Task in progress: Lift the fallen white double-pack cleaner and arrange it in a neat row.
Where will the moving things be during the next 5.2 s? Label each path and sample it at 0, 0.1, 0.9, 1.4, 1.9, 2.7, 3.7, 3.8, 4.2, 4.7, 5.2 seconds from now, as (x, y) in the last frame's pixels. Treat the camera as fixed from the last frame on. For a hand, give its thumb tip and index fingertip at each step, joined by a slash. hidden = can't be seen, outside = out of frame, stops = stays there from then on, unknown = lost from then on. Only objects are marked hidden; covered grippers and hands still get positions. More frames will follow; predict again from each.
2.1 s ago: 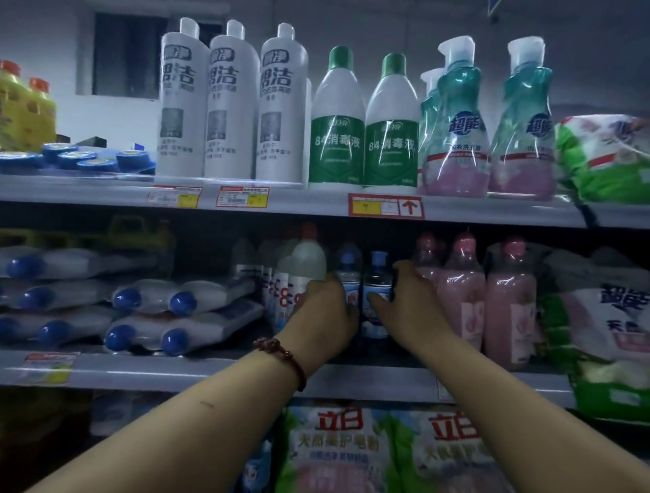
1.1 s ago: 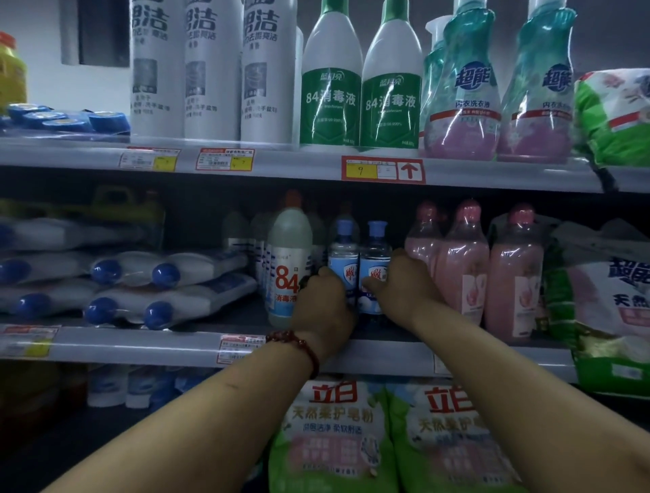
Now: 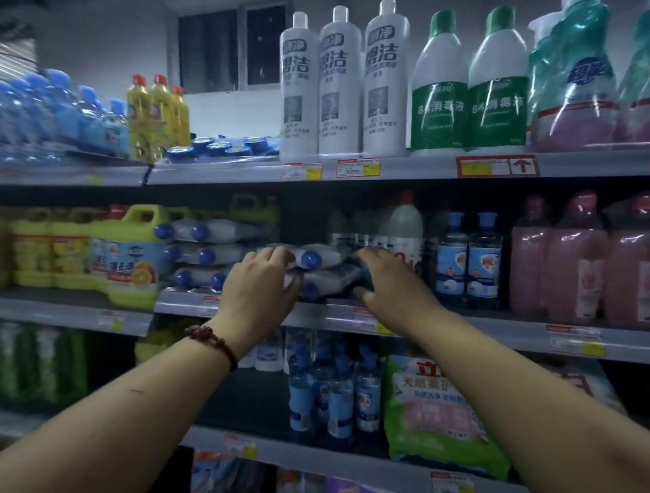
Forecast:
white double-pack cleaner: (310, 255) (310, 255) (299, 251) (289, 234) (249, 243) (190, 444) (224, 351) (224, 353) (238, 344) (252, 336) (253, 334)
left hand: (298, 277)/(290, 260) (266, 270)/(264, 255) (276, 255)/(275, 253) (255, 235)/(250, 221) (193, 210)/(203, 188) (166, 397)/(173, 402) (209, 359)/(211, 348) (212, 368)/(209, 352) (220, 381)/(213, 367) (227, 375)/(224, 365) (230, 378)/(226, 361)
right hand: (356, 287)/(354, 261) (343, 279)/(338, 255) (333, 257)/(320, 238) (342, 245)/(318, 222) (304, 236)/(301, 204) (214, 416)/(224, 404) (234, 351)/(247, 343) (234, 368)/(249, 351) (241, 379)/(261, 366) (257, 370)/(274, 361) (257, 368)/(276, 364)

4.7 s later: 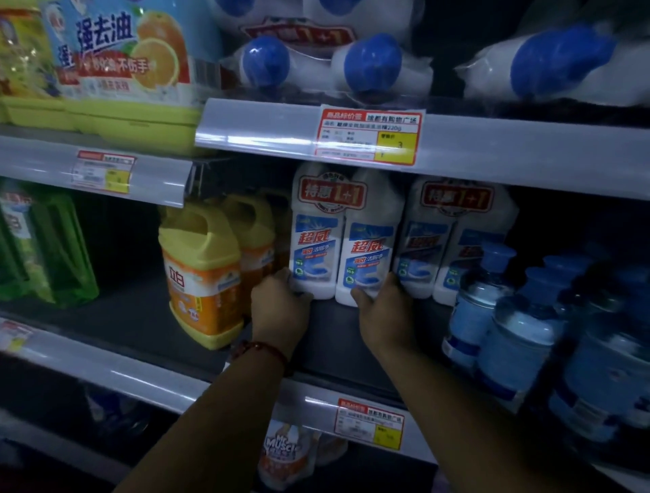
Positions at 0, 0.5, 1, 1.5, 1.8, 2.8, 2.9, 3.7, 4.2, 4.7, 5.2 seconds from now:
white double-pack cleaner: (342, 234) (342, 231) (342, 232) (359, 248) stops
white double-pack cleaner: (569, 69) (569, 69) (569, 69) (569, 69) (569, 69) (547, 110) (529, 115) outside hidden (384, 406) (336, 343)
left hand: (306, 290)/(299, 273) (312, 294)/(301, 269) (318, 300)/(302, 268) (315, 312)/(301, 264) (337, 261)/(315, 181) (549, 86)/(547, 41) (510, 89)/(530, 40) outside unknown
right hand: (354, 287)/(377, 275) (353, 284)/(377, 280) (353, 287)/(378, 278) (355, 313)/(368, 260) (427, 292)/(418, 157) outside outside outside unknown

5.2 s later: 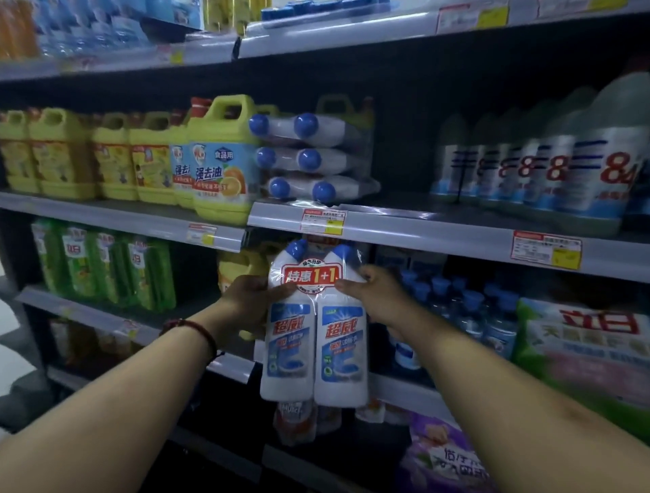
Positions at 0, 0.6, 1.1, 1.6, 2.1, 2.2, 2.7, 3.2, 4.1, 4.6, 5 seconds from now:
white double-pack cleaner: (316, 325) (326, 283) (333, 281) (362, 281) (408, 279) (408, 278) (409, 278) (407, 273) (401, 279) stops
left hand: (297, 284)/(291, 293) (308, 260)/(307, 253) (320, 308)/(316, 294) (346, 312)/(339, 299) (378, 312)/(368, 321) (374, 315)/(368, 323) (365, 314)/(372, 304) (363, 299)/(373, 304) (313, 296)/(309, 268) (243, 156)/(250, 122) (257, 141)/(256, 127)
right hand: (339, 282)/(342, 281) (343, 256)/(347, 256) (344, 330)/(373, 303) (350, 343)/(384, 313) (365, 336)/(386, 310) (370, 335)/(391, 306) (372, 311)/(394, 310) (377, 306)/(389, 299) (338, 303)/(337, 263) (351, 148)/(343, 122) (347, 143)/(324, 109)

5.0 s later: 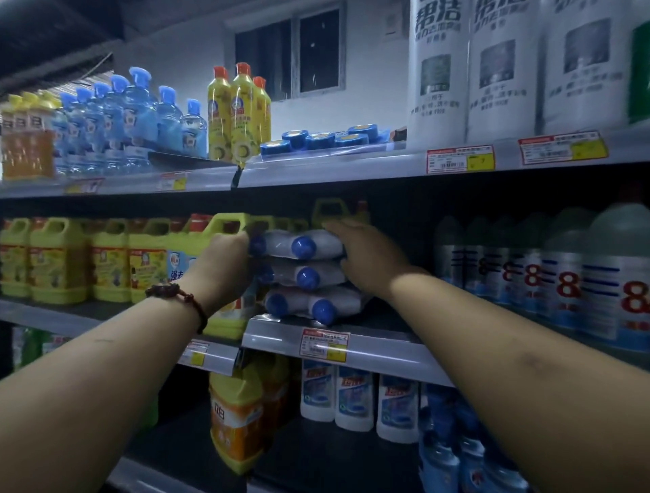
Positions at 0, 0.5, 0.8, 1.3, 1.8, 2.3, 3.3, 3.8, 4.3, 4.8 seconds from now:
white double-pack cleaner: (297, 244) (298, 231) (310, 194) (269, 306) outside (326, 430) (335, 378) stops
left hand: (254, 258)/(253, 242) (264, 238)/(261, 213) (258, 155)/(244, 123) (211, 243)/(237, 271) (233, 464)/outside (302, 424)/(308, 421) (325, 438)/(310, 418) (321, 428)/(308, 412) (319, 427)/(308, 412) (312, 429)/(296, 413)
right hand: (346, 259)/(321, 226) (340, 243)/(319, 234) (369, 204)/(354, 159) (316, 252)/(317, 216) outside (348, 426)/(355, 417) (351, 455)/(373, 432) (348, 443)/(375, 422) stops

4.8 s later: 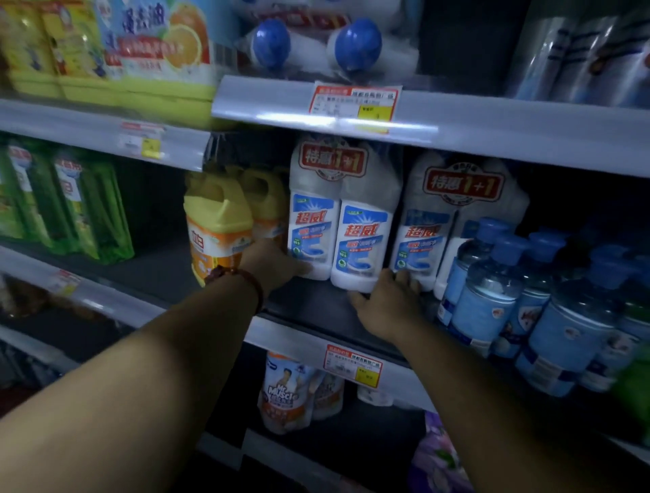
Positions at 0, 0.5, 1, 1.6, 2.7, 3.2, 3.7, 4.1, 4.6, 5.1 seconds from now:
white double-pack cleaner: (339, 215) (358, 215) (358, 215) (358, 215) (358, 215) (358, 215) (358, 215) hidden hidden hidden
white double-pack cleaner: (321, 2) (321, 2) (321, 2) (310, 9) outside hidden (240, 373) (327, 263) (336, 233) (337, 232)
left hand: (311, 269)/(292, 254) (280, 236)/(266, 185) outside (259, 25)/outside (286, 10)/outside unknown
right hand: (351, 288)/(383, 273) (364, 271)/(367, 203) outside (372, 34)/outside (442, 16)/outside unknown

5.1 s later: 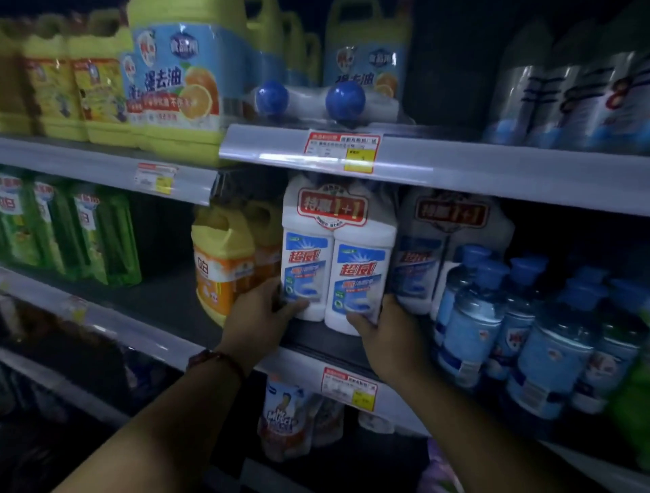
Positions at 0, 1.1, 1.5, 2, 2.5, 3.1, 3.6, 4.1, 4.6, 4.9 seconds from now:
white double-pack cleaner: (327, 105) (327, 105) (327, 105) (327, 105) (331, 95) (323, 82) outside outside (401, 80) (330, 356)
left hand: (305, 298)/(296, 284) (299, 302)/(297, 291) (284, 304)/(282, 284) (245, 136)/(239, 81) (242, 98)/(255, 68) (258, 75)/(271, 72) outside outside outside (329, 269)/(250, 224)
right hand: (347, 309)/(366, 298) (347, 308)/(370, 309) (352, 330)/(365, 305) (402, 123)/(406, 80) (413, 114)/(365, 78) (387, 108)/(337, 64) outside unknown

